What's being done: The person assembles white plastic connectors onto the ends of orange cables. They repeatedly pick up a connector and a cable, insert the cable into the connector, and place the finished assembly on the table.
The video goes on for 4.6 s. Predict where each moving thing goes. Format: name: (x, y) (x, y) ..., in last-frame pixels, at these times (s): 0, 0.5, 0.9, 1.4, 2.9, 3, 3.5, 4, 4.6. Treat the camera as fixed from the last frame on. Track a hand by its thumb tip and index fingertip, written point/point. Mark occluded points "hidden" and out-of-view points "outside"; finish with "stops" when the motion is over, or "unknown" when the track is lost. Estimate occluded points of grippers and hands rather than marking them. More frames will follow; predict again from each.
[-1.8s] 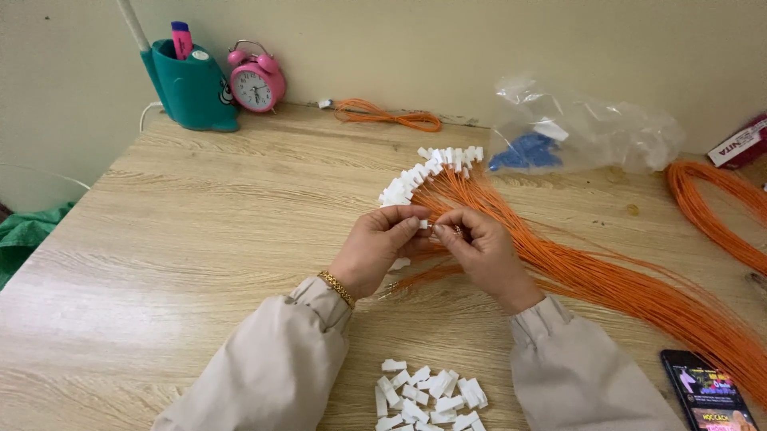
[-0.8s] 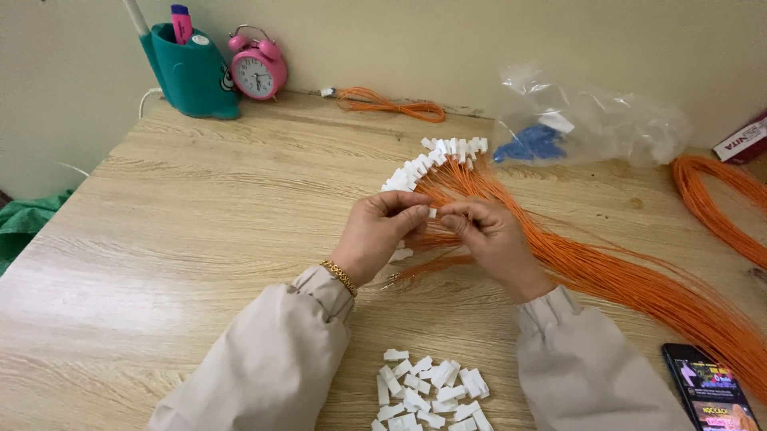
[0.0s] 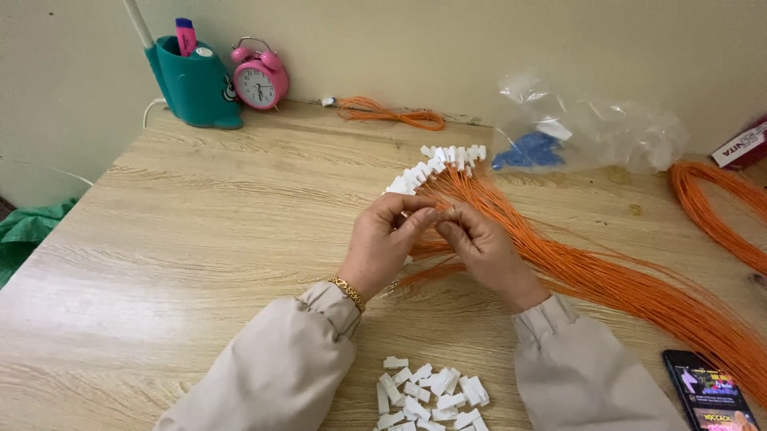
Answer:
thin orange cable: (447, 211) (442, 212) (446, 220) (441, 233) (444, 229) (441, 233) stops
left hand: (434, 211)/(436, 203) (425, 213)/(429, 209) (423, 213)/(428, 213) (427, 229)/(428, 226) (421, 238)/(421, 221) (418, 237)/(418, 221) (422, 245)/(420, 224) (422, 241)/(419, 221) (421, 240)/(425, 227)
right hand: (439, 216)/(431, 226) (446, 216)/(436, 209) (444, 221)/(438, 219) (436, 240)/(437, 231) (451, 224)/(443, 234) (445, 231)/(439, 237) (442, 235)/(439, 237) stops

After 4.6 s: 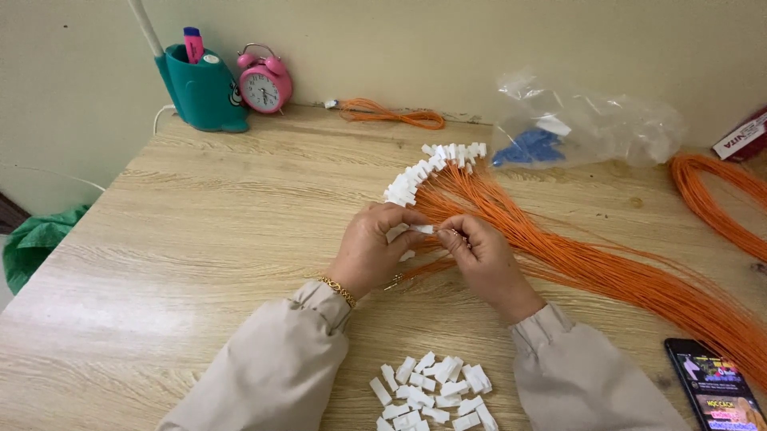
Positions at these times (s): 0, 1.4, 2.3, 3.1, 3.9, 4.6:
thin orange cable: hidden (462, 209) (440, 220) (446, 215) (446, 222) (441, 225)
left hand: (423, 235)/(426, 222) (377, 411)/(401, 362) (422, 231)/(419, 207) (423, 219)/(428, 213) (421, 232)/(426, 210) (428, 224)/(429, 225)
right hand: (442, 230)/(436, 235) (463, 216)/(462, 218) (449, 223)/(438, 220) (459, 216)/(444, 211) (446, 226)/(443, 221) (437, 233)/(438, 222)

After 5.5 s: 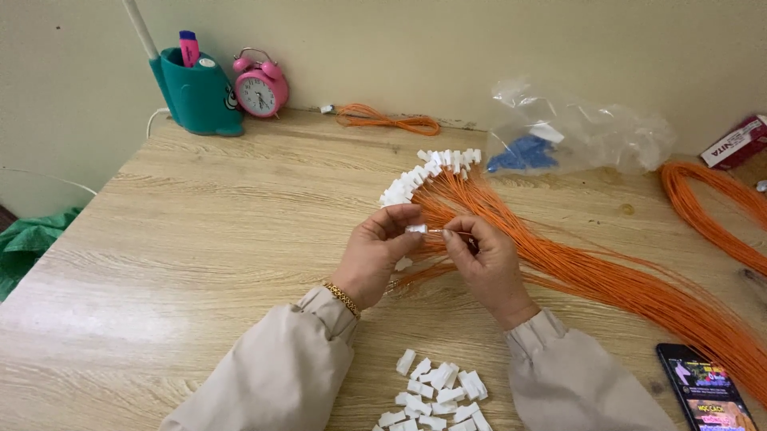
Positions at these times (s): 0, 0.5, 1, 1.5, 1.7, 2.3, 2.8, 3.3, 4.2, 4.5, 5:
white plastic connector: (416, 229) (418, 232) (419, 233) (426, 230) (426, 230) (428, 234) (427, 233) (398, 213) hidden hidden hidden
left hand: (424, 237)/(420, 208) (427, 242)/(423, 212) (429, 242)/(424, 215) (423, 226)/(424, 211) (421, 228)/(420, 210) (425, 229)/(424, 218) (423, 231)/(423, 218) (399, 216)/(409, 212) (436, 227)/(440, 219) (419, 232)/(423, 206) (421, 228)/(423, 203)

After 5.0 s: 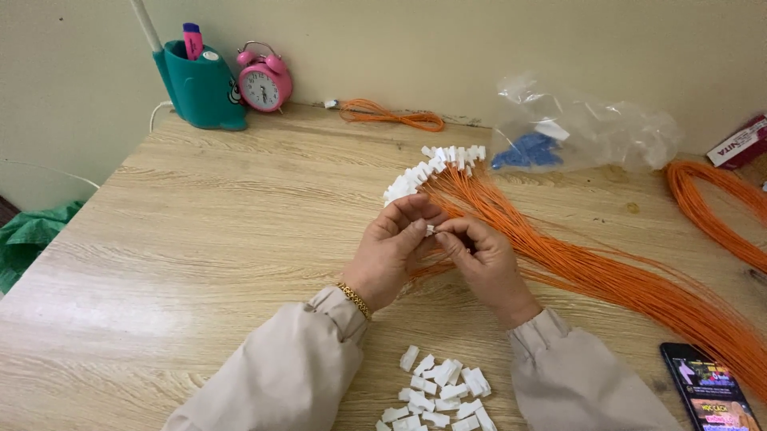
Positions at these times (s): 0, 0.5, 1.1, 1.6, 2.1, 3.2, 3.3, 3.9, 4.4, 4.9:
white plastic connector: (429, 230) (420, 224) (416, 215) (419, 227) (421, 230) (423, 228) (422, 228) (424, 228) (428, 229) (394, 208)
thin orange cable: (442, 231) (439, 228) (440, 229) (441, 231) (442, 233) (443, 230) (442, 230) (442, 229) (444, 230) (438, 215)
left hand: (424, 224)/(427, 199) (415, 208)/(422, 200) (420, 219)/(427, 202) (426, 243)/(428, 224) (427, 244)/(431, 227) (428, 238)/(431, 221) (425, 239)/(431, 221) (423, 232)/(431, 218) (426, 237)/(430, 222) (392, 217)/(399, 195)
right hand: (439, 232)/(435, 230) (444, 229)/(437, 226) (442, 228)/(440, 223) (444, 234)/(444, 231) (444, 233)/(441, 230) (442, 232)/(440, 229) (444, 231)/(439, 229) (448, 230)/(444, 230) (446, 229)/(441, 230) (455, 226)/(453, 219)

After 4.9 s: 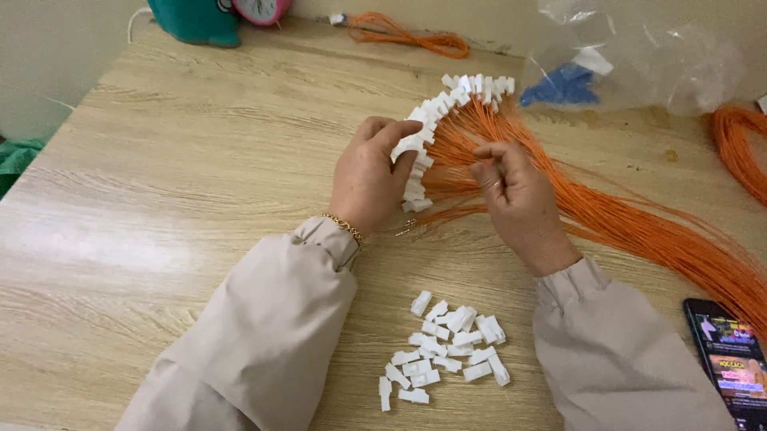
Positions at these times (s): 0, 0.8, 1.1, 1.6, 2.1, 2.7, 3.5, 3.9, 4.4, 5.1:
white plastic connector: (421, 303) (419, 300) (418, 269) (417, 221) (416, 177) (434, 167) (451, 176) (444, 174) (432, 160) (436, 162)
thin orange cable: hidden (470, 164) (469, 160) (459, 171) (454, 173) (463, 173) (467, 167) (472, 161) (463, 172) (462, 171)
left hand: (408, 153)/(417, 127) (419, 318)/(428, 305) (421, 246)/(433, 236) (444, 174)/(443, 161) (438, 177)/(441, 176) (426, 162)/(440, 153) (444, 181)/(457, 158) (445, 175)/(448, 162) (429, 162)/(434, 147) (435, 162)/(437, 148)
right hand: (481, 165)/(478, 158) (474, 167)/(471, 174) (481, 160)/(467, 161) (463, 175)/(452, 167) (458, 181)/(452, 163) (468, 171)/(462, 169) (469, 170)/(466, 167) (477, 165)/(472, 162) (467, 170)/(465, 171) (464, 173)/(464, 172)

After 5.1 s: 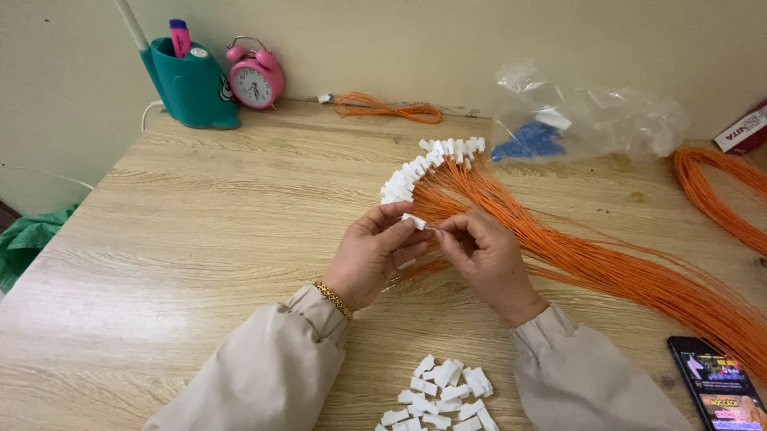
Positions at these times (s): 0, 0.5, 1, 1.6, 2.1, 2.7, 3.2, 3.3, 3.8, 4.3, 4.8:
white plastic connector: (413, 221) (417, 222) (426, 227) (409, 203) hidden hidden hidden hidden hidden hidden hidden
thin orange cable: (437, 229) (438, 226) (439, 230) (437, 211) hidden hidden hidden hidden hidden hidden hidden
small bunch of orange cables with bare metal tips: (428, 266) (428, 266) (428, 266) (428, 266) (434, 277) (439, 272) (452, 237) (457, 230) (439, 224) (439, 225) (449, 215)
left hand: (412, 222)/(414, 208) (417, 224)/(416, 212) (418, 221)/(420, 216) (409, 208)/(410, 194) (386, 200)/(386, 182) (382, 202)/(388, 195) (366, 193)/(373, 180) (365, 182)/(379, 170) (431, 167)/(456, 172) (398, 183)/(417, 172) (402, 197)/(410, 185)
right hand: (438, 230)/(438, 230) (445, 226)/(439, 225) (442, 230)/(440, 234) (443, 232)/(437, 229) (432, 276)/(435, 268) (439, 279)/(447, 274) (457, 252)/(453, 252) (460, 245)/(455, 243) (445, 228)/(436, 234) (444, 226)/(433, 237) (452, 215)/(439, 227)

